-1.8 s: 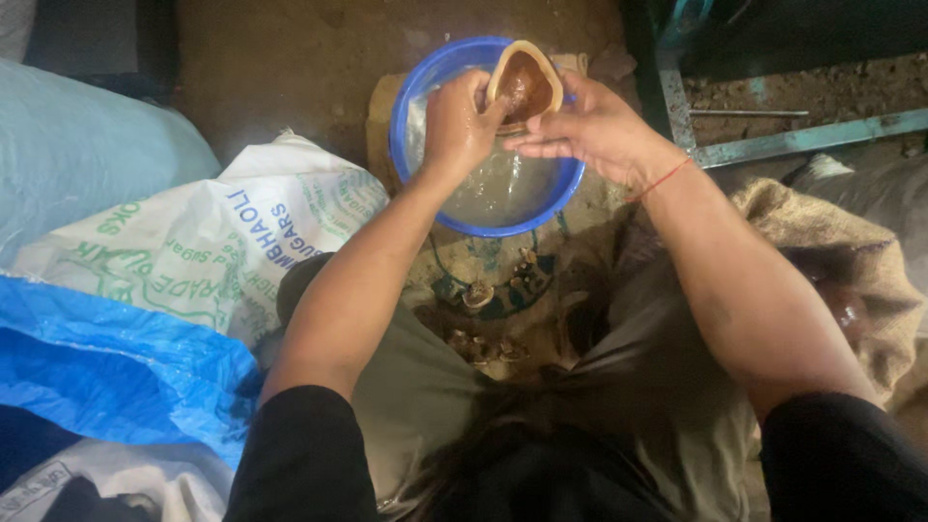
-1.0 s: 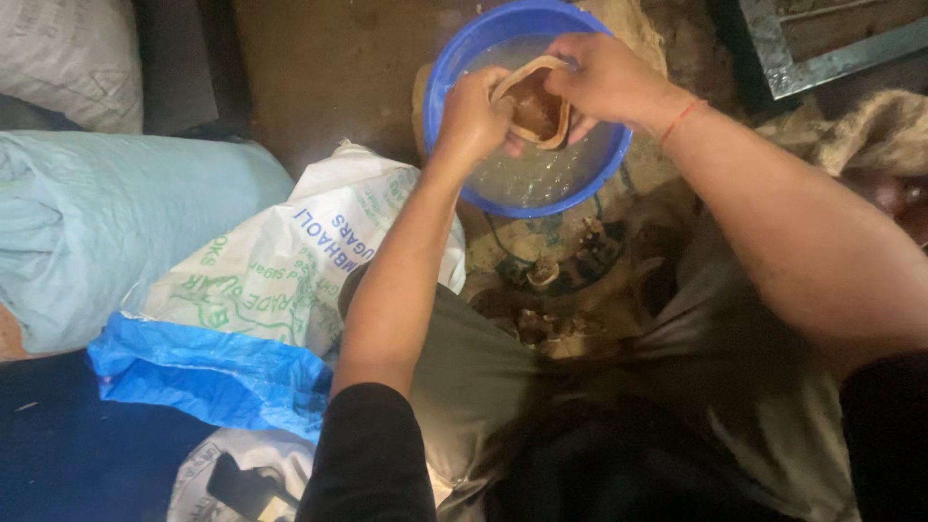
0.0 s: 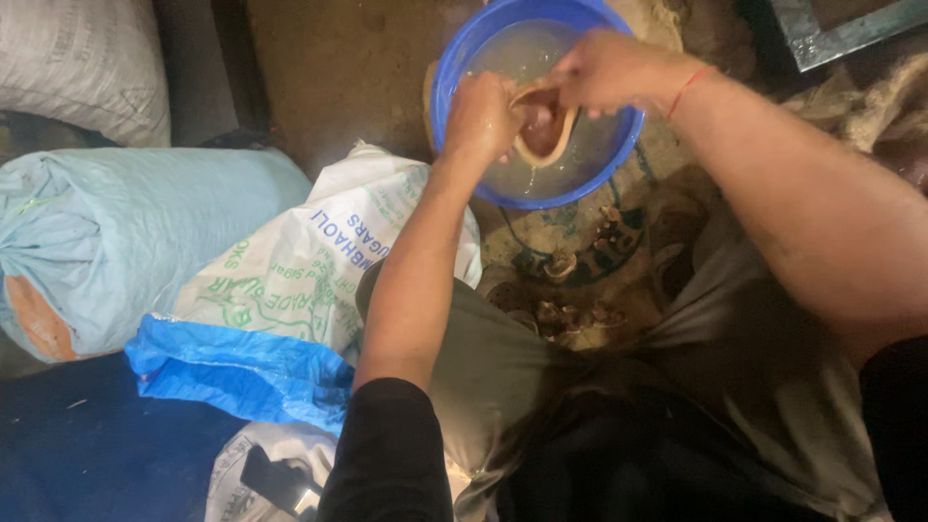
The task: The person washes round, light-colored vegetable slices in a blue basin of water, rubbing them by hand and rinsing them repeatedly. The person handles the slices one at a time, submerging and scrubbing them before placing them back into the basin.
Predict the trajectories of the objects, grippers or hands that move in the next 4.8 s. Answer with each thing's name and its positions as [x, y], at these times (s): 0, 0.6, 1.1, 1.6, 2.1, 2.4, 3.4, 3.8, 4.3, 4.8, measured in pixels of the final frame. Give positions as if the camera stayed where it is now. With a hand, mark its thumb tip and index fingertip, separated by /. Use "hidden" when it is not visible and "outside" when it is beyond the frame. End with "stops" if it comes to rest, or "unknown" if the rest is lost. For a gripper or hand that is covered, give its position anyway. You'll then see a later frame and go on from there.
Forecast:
brown cup-shaped slice with pale rim: [541, 122] [534, 80] [542, 121] [522, 149] [537, 149] [529, 105] [476, 60] [489, 68] [497, 69] [483, 59]
left hand: [525, 113]/[514, 114] [523, 91]/[521, 95] [540, 116]/[529, 81] [511, 144]/[500, 139] [524, 157]/[520, 162] [527, 121]/[535, 114] [422, 23]/[471, 28] [434, 18]/[488, 29] [455, 23]/[510, 31] [430, 13]/[483, 16]
right hand: [560, 99]/[550, 97] [556, 112]/[538, 29] [569, 117]/[542, 87] [576, 96]/[582, 64] [594, 96]/[604, 61] [585, 118]/[566, 46] [514, 131]/[475, 82] [522, 114]/[469, 60] [518, 95]/[493, 81] [528, 126]/[489, 87]

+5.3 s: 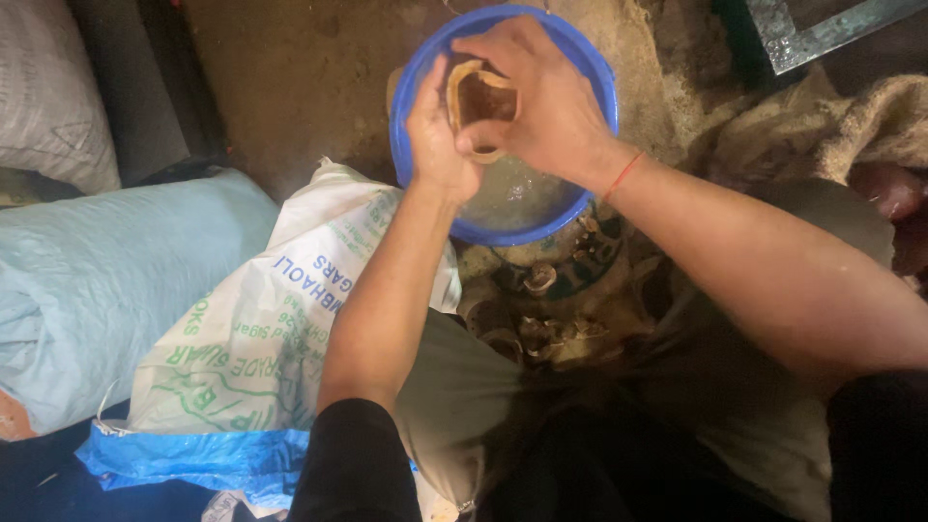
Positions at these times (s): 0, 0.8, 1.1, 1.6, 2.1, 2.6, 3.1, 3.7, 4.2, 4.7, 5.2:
brown cup-shaped slice with pale rim: [483, 107] [491, 110] [498, 121] [470, 97] [469, 107] [469, 120] [452, 132] [446, 138] [469, 145] [479, 152] [477, 161]
left hand: [436, 60]/[484, 59] [427, 56]/[484, 47] [424, 64]/[492, 59] [412, 50]/[461, 52] [407, 66]/[439, 60] [400, 77]/[441, 74] [394, 91]/[425, 89] [383, 93]/[420, 104] [413, 98]/[439, 108] [431, 88]/[464, 99] [450, 81]/[497, 83]
right hand: [469, 143]/[463, 45] [460, 102]/[458, 52] [462, 95]/[477, 61] [476, 86]/[498, 100] [471, 93]/[476, 94] [472, 97]/[457, 87] [453, 112]/[457, 121] [439, 136]/[453, 134] [454, 134]/[490, 84] [488, 158]/[474, 36] [486, 154]/[450, 75]

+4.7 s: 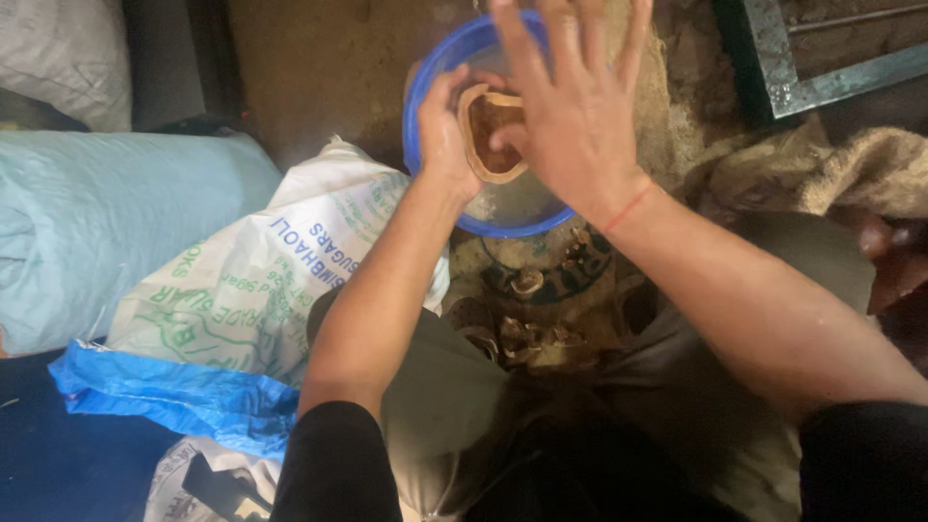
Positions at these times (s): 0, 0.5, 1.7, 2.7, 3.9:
brown cup-shaped slice with pale rim: [494, 132] [491, 141] [501, 119] [506, 101] [516, 94]
left hand: [456, 64]/[487, 79] [475, 60]/[520, 70] [460, 44]/[532, 62] [472, 51]/[517, 33] [482, 57]/[527, 46]
right hand: [503, 138]/[510, 8] [501, 133]/[480, 45] [506, 102]/[503, 15] [491, 122]/[525, 14] [529, 64]/outside

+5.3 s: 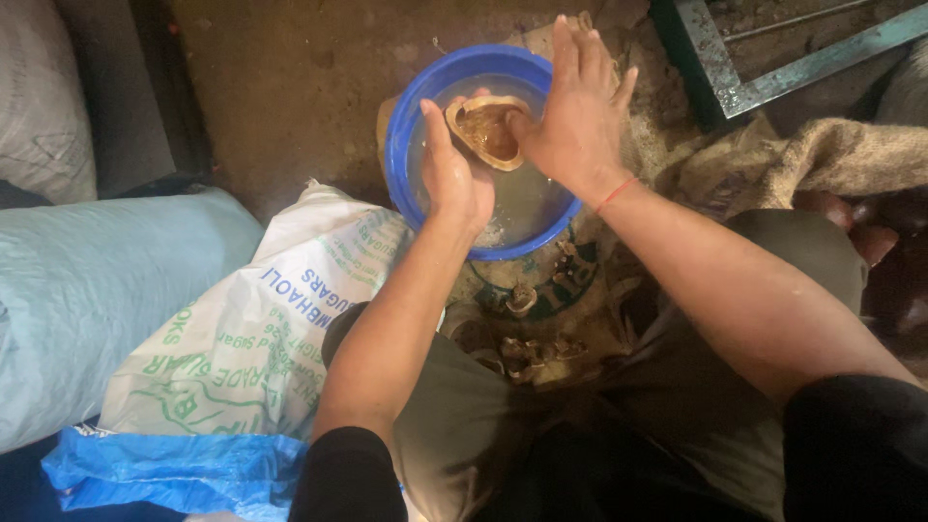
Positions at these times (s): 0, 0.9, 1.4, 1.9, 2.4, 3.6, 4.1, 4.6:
brown cup-shaped slice with pale rim: [489, 130] [493, 122] [499, 126] [481, 138] [478, 154] [468, 161] [465, 186] [500, 168]
left hand: [422, 109]/[464, 99] [446, 111]/[458, 112] [469, 120]/[478, 118] [403, 103]/[441, 116] [386, 88]/[442, 112] [402, 120]/[444, 132] [471, 152]/[447, 144] [517, 180]/[479, 136]
right hand: [514, 119]/[569, 18] [502, 106]/[497, 131] [506, 116]/[505, 125] [491, 144]/[492, 149] [481, 145]/[494, 142] outside unknown

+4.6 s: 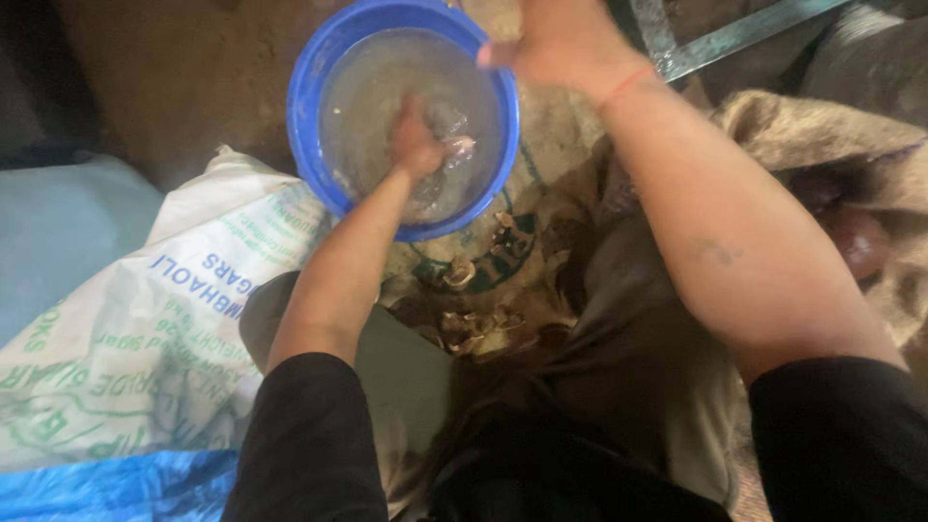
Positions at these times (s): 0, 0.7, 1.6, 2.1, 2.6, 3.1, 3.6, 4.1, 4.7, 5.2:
brown cup-shaped slice with pale rim: [447, 130] [461, 56] [813, 312] [806, 333] [806, 333] [806, 333] [806, 333] hidden hidden hidden
brown cup-shaped slice with pale interior: hidden hidden hidden hidden hidden [458, 119] [377, 118] [361, 64] [369, 83] [380, 84]
left hand: [464, 143]/[423, 95] [405, 51]/[393, 27] [381, 184]/[375, 164] [430, 207]/[431, 187] [425, 177]/[424, 151] [456, 158]/[466, 122] [418, 155]/[383, 60] [316, 98]/[317, 37] [358, 81]/[351, 60] [370, 72]/[351, 54]
right hand: [479, 84]/[494, 37] [438, 42]/[431, 46] [805, 315]/[807, 283] unknown

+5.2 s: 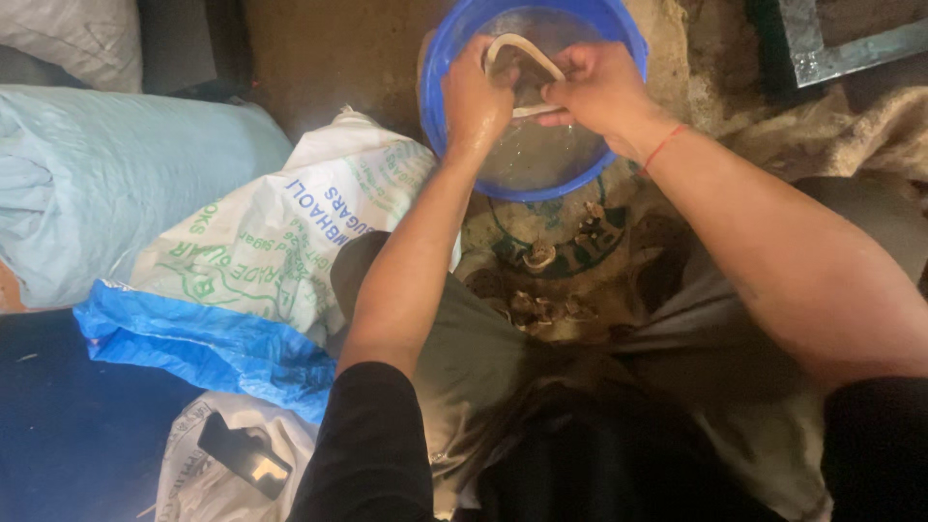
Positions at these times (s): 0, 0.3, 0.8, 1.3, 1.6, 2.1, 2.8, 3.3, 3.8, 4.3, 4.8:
brown cup-shaped slice with pale interior: [522, 77] [551, 63] [539, 91] [539, 123] [547, 114] [548, 123] [522, 102] [520, 95] [520, 102] [522, 112] [521, 102]
left hand: [514, 66]/[501, 48] [528, 59]/[532, 17] [526, 116]/[529, 68] [525, 124]/[531, 131] [523, 112]/[523, 113] [529, 111]/[543, 119] [508, 43]/[522, 71] [498, 21]/[521, 60] [507, 43]/[517, 77] [517, 40]/[536, 80] [509, 23]/[522, 76]
right hand: [543, 88]/[540, 70] [544, 68]/[554, 94] [534, 103]/[546, 105] [548, 119]/[562, 133] [554, 127]/[543, 131] [557, 122]/[555, 134] [527, 120]/[517, 118] [519, 83]/[544, 103] [526, 101]/[530, 107] [528, 93]/[535, 110] [546, 89]/[542, 95]

